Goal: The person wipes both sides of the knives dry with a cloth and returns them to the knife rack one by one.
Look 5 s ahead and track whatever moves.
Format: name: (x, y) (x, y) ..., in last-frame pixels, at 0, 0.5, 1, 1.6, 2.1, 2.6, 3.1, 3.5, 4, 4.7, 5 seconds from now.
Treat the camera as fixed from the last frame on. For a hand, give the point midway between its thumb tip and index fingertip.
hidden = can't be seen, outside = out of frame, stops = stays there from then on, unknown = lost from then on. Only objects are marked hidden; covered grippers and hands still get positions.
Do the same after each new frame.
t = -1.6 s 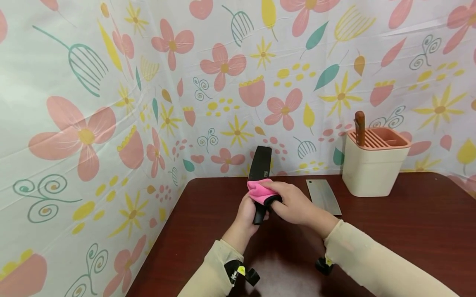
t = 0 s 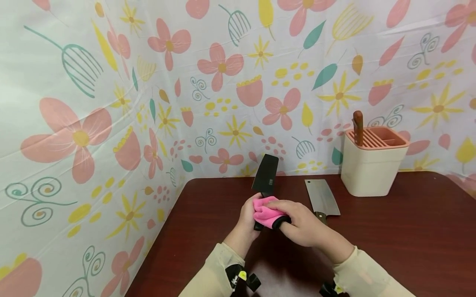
pink cloth with black trim: (269, 214) (268, 217) (266, 225) (278, 220) (282, 197) (277, 204) (277, 205) (277, 208) (274, 214) (272, 223) (271, 223)
right hand: (278, 214) (274, 218) (270, 224) (283, 212) (291, 193) (283, 202) (282, 202) (284, 207) (282, 213) (278, 221) (277, 221)

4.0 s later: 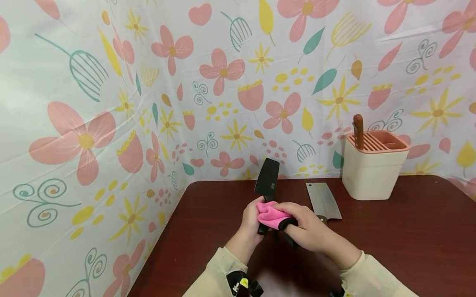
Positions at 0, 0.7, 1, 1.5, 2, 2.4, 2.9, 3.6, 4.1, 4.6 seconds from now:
pink cloth with black trim: (274, 217) (273, 225) (272, 226) (271, 226) (273, 237) (278, 245) (283, 240) (310, 227) (385, 225) (414, 242)
left hand: (277, 202) (273, 201) (272, 203) (271, 202) (273, 204) (275, 205) (282, 206) (270, 202) (266, 199) (265, 194)
right hand: (283, 215) (279, 224) (278, 224) (277, 225) (277, 233) (277, 237) (281, 230) (309, 220) (387, 220) (423, 247)

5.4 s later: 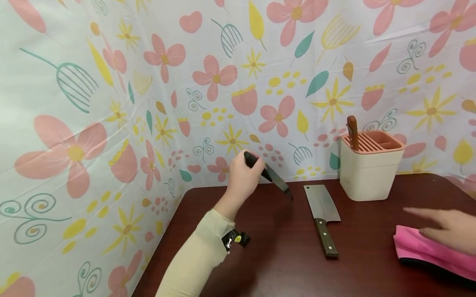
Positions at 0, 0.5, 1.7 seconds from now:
black kitchen knife: (269, 172) (295, 140) hidden
left hand: (269, 159) (294, 116) unknown
right hand: (417, 218) (406, 155) unknown

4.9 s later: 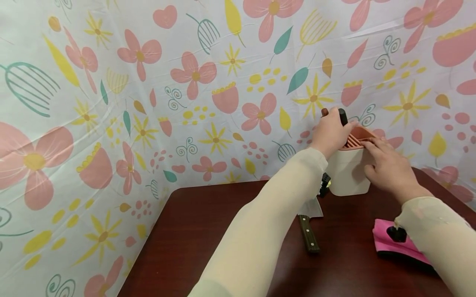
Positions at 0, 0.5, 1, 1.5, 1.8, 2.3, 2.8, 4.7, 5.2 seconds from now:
black kitchen knife: (344, 120) (344, 121) (344, 122) (345, 135) stops
steel cleaver with wooden handle: (312, 210) (312, 210) (312, 210) (312, 210) (312, 210) (312, 210) (312, 210) (303, 207) (302, 205)
left hand: (358, 121) (357, 122) (355, 123) (349, 121) (326, 144) (297, 191) (305, 218) (311, 216) (310, 211)
right hand: (373, 152) (373, 152) (373, 152) (372, 152) (371, 153) (381, 207) (395, 252) unknown

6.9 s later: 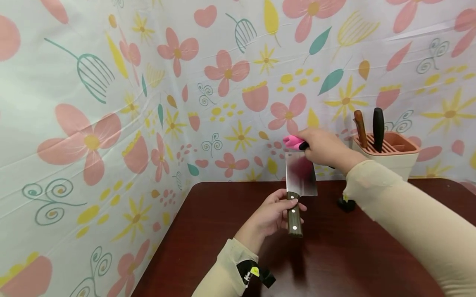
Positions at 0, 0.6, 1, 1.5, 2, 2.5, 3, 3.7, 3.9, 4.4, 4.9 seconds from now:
pink cloth with black trim: (297, 144) (291, 154) (288, 166) (286, 177) (284, 187) (292, 190) (302, 191) (294, 146) (288, 147) (288, 157) (291, 160)
steel cleaver with wooden handle: (299, 187) (295, 189) (294, 192) (289, 196) (289, 196) (288, 197) (289, 198) (295, 191) stops
right hand: (308, 146) (292, 157) (289, 167) (289, 180) (292, 186) (294, 186) (299, 185) (301, 143) (296, 147) (294, 157) (297, 159)

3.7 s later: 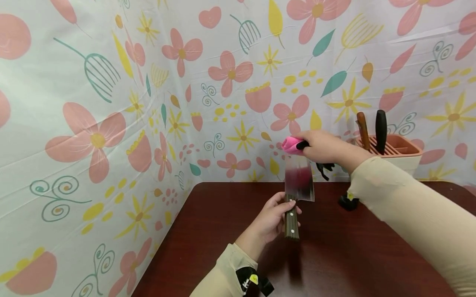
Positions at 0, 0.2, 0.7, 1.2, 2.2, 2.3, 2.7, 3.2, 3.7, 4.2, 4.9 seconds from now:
pink cloth with black trim: (297, 147) (290, 148) (290, 158) (293, 161) (287, 182) (286, 184) (290, 191) (309, 189) (298, 149) (292, 157) (289, 163)
steel cleaver with wooden handle: (297, 191) (298, 193) (298, 193) (299, 195) (291, 197) (291, 197) (291, 199) (292, 200) (299, 195) stops
right hand: (304, 144) (298, 148) (297, 158) (300, 160) (295, 185) (294, 186) (294, 189) (306, 181) (305, 148) (298, 156) (294, 162)

